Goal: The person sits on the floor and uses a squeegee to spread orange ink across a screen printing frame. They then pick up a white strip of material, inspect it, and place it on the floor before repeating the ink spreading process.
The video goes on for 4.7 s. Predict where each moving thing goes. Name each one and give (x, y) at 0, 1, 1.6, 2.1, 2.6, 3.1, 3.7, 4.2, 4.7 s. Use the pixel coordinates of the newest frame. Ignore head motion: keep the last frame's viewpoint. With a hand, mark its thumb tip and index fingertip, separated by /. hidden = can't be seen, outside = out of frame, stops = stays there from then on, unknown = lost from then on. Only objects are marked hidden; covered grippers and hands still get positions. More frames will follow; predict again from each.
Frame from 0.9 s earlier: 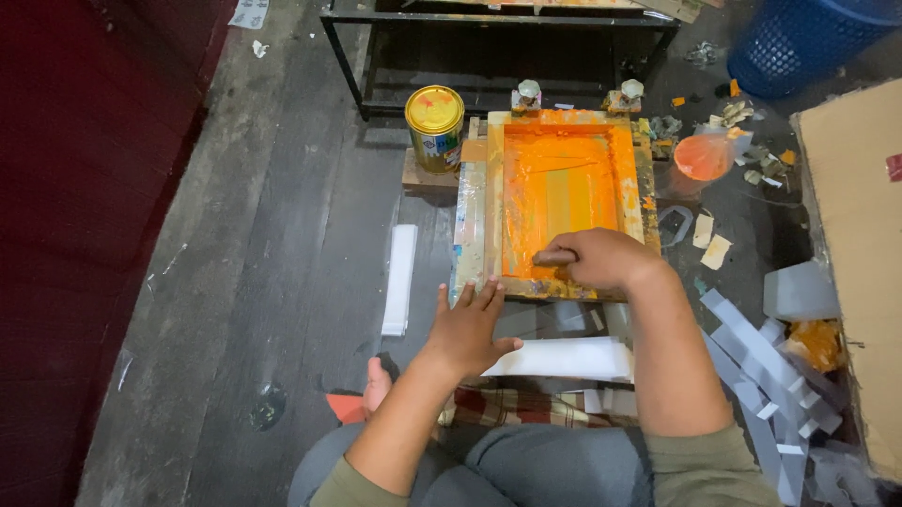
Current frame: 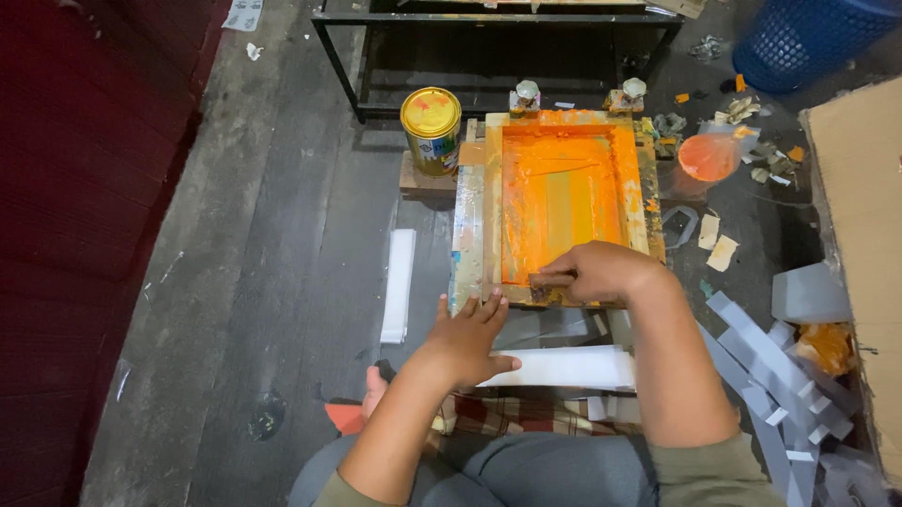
wooden squeegee: (554, 282) (554, 231) (549, 261) (548, 229) (549, 278) (548, 230) (551, 263) (554, 246) (552, 229)
left hand: (520, 361)/(504, 304) (523, 331)/(504, 275) (520, 353)/(499, 295) (523, 320)/(503, 264) (524, 355)/(506, 291) (524, 324)/(505, 269) (542, 341)/(523, 280) (543, 350)/(533, 290) (518, 321)/(496, 263)
right hand: (575, 299)/(543, 277) (565, 247)/(550, 216) (562, 272)/(542, 266) (558, 248)/(542, 214) (572, 291)/(542, 279) (566, 240)/(542, 217) (567, 276)/(545, 261) (570, 256)/(538, 248) (565, 245)/(545, 212)

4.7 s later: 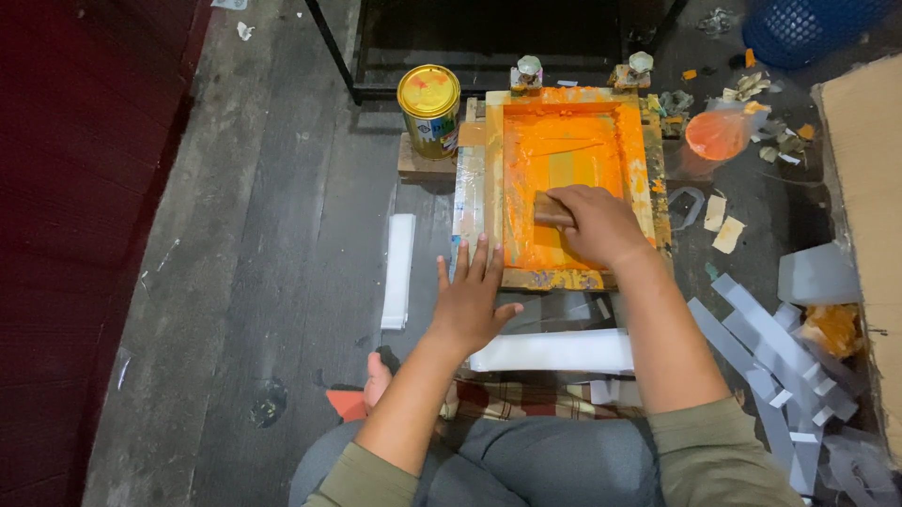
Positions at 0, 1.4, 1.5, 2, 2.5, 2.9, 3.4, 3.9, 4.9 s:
wooden squeegee: (555, 211) (558, 209) (560, 214) (559, 256) (560, 199) (559, 213) (559, 259) (559, 204) (554, 259)
left hand: (521, 306)/(498, 248) (521, 310)/(499, 251) (523, 311)/(502, 251) (534, 320)/(514, 259) (521, 306)/(505, 248) (522, 305)/(506, 252) (525, 321)/(507, 265) (521, 310)/(506, 254) (522, 332)/(504, 266)
right hand: (568, 228)/(548, 194) (571, 224)/(552, 196) (570, 226)/(549, 201) (579, 266)/(544, 256) (578, 212)/(554, 186) (570, 228)/(550, 200) (586, 272)/(554, 264) (575, 216)/(552, 196) (580, 269)/(546, 260)

